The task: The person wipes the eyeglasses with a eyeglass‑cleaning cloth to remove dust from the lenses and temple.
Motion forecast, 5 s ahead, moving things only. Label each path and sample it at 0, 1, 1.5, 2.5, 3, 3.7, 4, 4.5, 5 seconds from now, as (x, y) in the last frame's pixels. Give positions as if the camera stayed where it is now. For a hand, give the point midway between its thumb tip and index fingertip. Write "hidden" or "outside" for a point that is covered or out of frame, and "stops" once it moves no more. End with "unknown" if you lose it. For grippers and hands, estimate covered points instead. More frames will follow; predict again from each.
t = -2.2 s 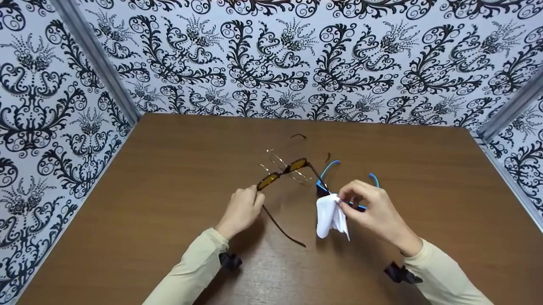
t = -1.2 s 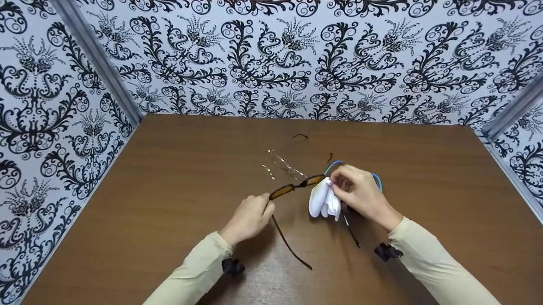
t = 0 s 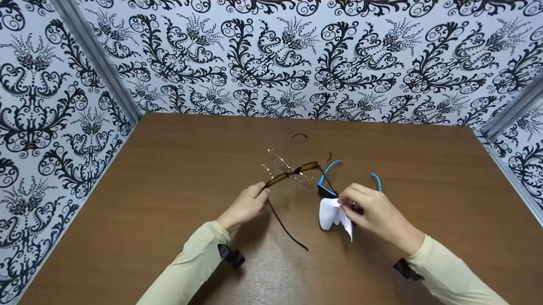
brown sunglasses with amber lenses: (292, 172) (295, 165) (309, 172) (309, 168) (293, 160) (292, 159) (295, 161) (300, 164) (308, 161)
white cleaning cloth: (334, 216) (304, 229) (297, 215) (308, 219) (325, 234) (315, 220) (307, 229) (304, 223) (297, 213)
left hand: (271, 197) (279, 193) (292, 196) (293, 194) (278, 185) (278, 185) (281, 186) (288, 194) (295, 193)
right hand: (343, 207) (310, 224) (303, 207) (311, 212) (327, 222) (325, 206) (316, 219) (314, 217) (304, 202)

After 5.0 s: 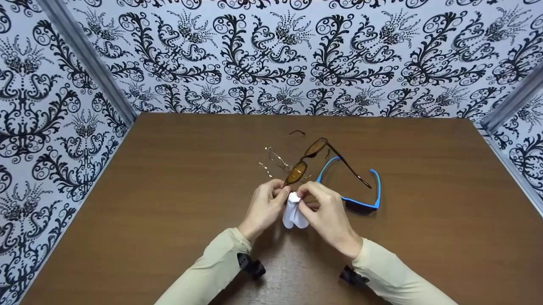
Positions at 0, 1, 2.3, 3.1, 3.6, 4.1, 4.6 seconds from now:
brown sunglasses with amber lenses: (305, 158) (289, 154) (217, 143) (233, 161) (238, 177) (240, 181) (232, 182)
white cleaning cloth: (294, 212) (313, 222) (336, 193) (339, 196) (341, 196) (343, 195) (345, 183)
left hand: (293, 192) (280, 187) (210, 172) (207, 176) (212, 188) (218, 186) (218, 186)
right hand: (301, 201) (329, 212) (357, 188) (360, 192) (362, 191) (364, 188) (364, 176)

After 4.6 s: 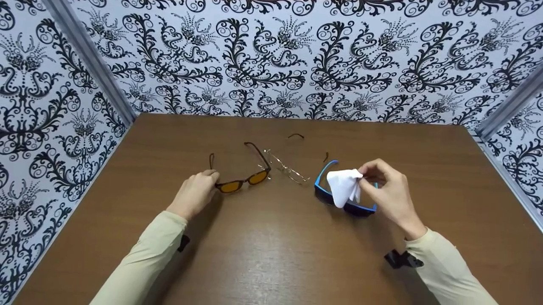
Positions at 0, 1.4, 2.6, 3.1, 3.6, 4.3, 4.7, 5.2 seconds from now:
thin metal-framed clear eyeglasses: (287, 169) (287, 169) (287, 169) (287, 169) (284, 167) (291, 164) (310, 157) (324, 134)
left hand: (217, 187) (280, 154) (280, 157) unknown

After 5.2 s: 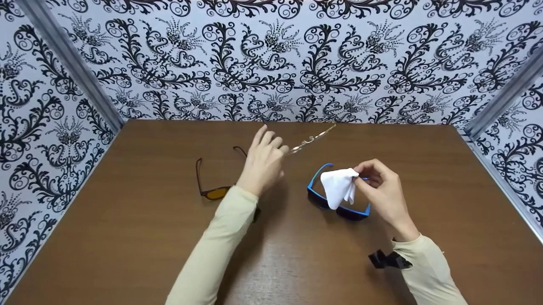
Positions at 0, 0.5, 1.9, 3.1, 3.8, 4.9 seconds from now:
white cleaning cloth: (338, 186) (333, 188) (327, 193) (333, 201) (329, 204) (332, 217)
thin metal-framed clear eyeglasses: (309, 141) (319, 161) (327, 167) (329, 173) (329, 176) (330, 193)
left hand: (282, 160) (304, 196) (308, 208) (316, 211) (310, 213) (315, 217)
right hand: (357, 177) (348, 178) (322, 192) (332, 192) (328, 195) (326, 207)

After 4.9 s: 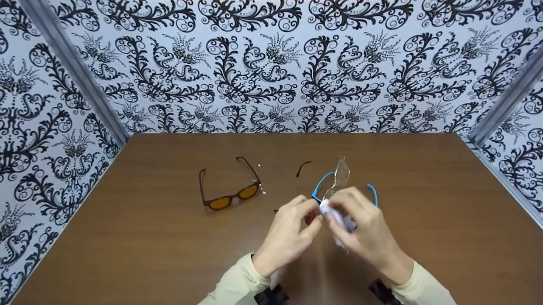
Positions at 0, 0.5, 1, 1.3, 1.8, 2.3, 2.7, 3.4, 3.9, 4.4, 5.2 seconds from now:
white cleaning cloth: (338, 220) (331, 206) (337, 210) (334, 200) (328, 207) (351, 190) (349, 195) (351, 196) (349, 206) (342, 207) (349, 201)
thin metal-framed clear eyeglasses: (334, 186) (333, 175) (333, 179) (330, 173) (329, 186) (332, 194) (327, 197) stops
left hand: (320, 222) (315, 220) (316, 220) (318, 216) (312, 217) (314, 223) (309, 224) stops
right hand: (331, 210) (330, 197) (329, 201) (323, 211) (333, 213) (350, 185) (346, 188) (347, 189) (345, 199) (341, 201) (344, 193)

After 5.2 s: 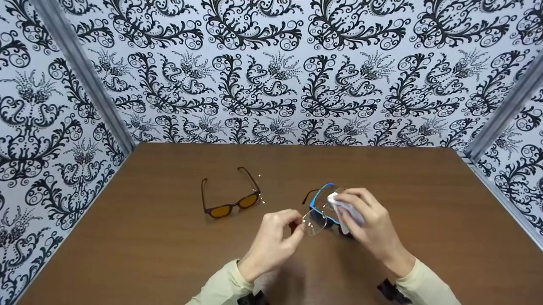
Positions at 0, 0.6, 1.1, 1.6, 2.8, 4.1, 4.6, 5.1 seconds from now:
white cleaning cloth: (344, 211) (344, 212) (357, 210) (328, 235) (320, 214) (302, 218) stops
thin metal-framed clear eyeglasses: (324, 209) (325, 211) (319, 207) (319, 192) (328, 192) (323, 196) (323, 197) (320, 191)
left hand: (305, 232) (307, 234) (300, 231) (301, 221) (308, 229) (310, 237) (310, 235) (310, 231)
right hand: (339, 203) (341, 206) (357, 198) (335, 222) (324, 211) (307, 223) stops

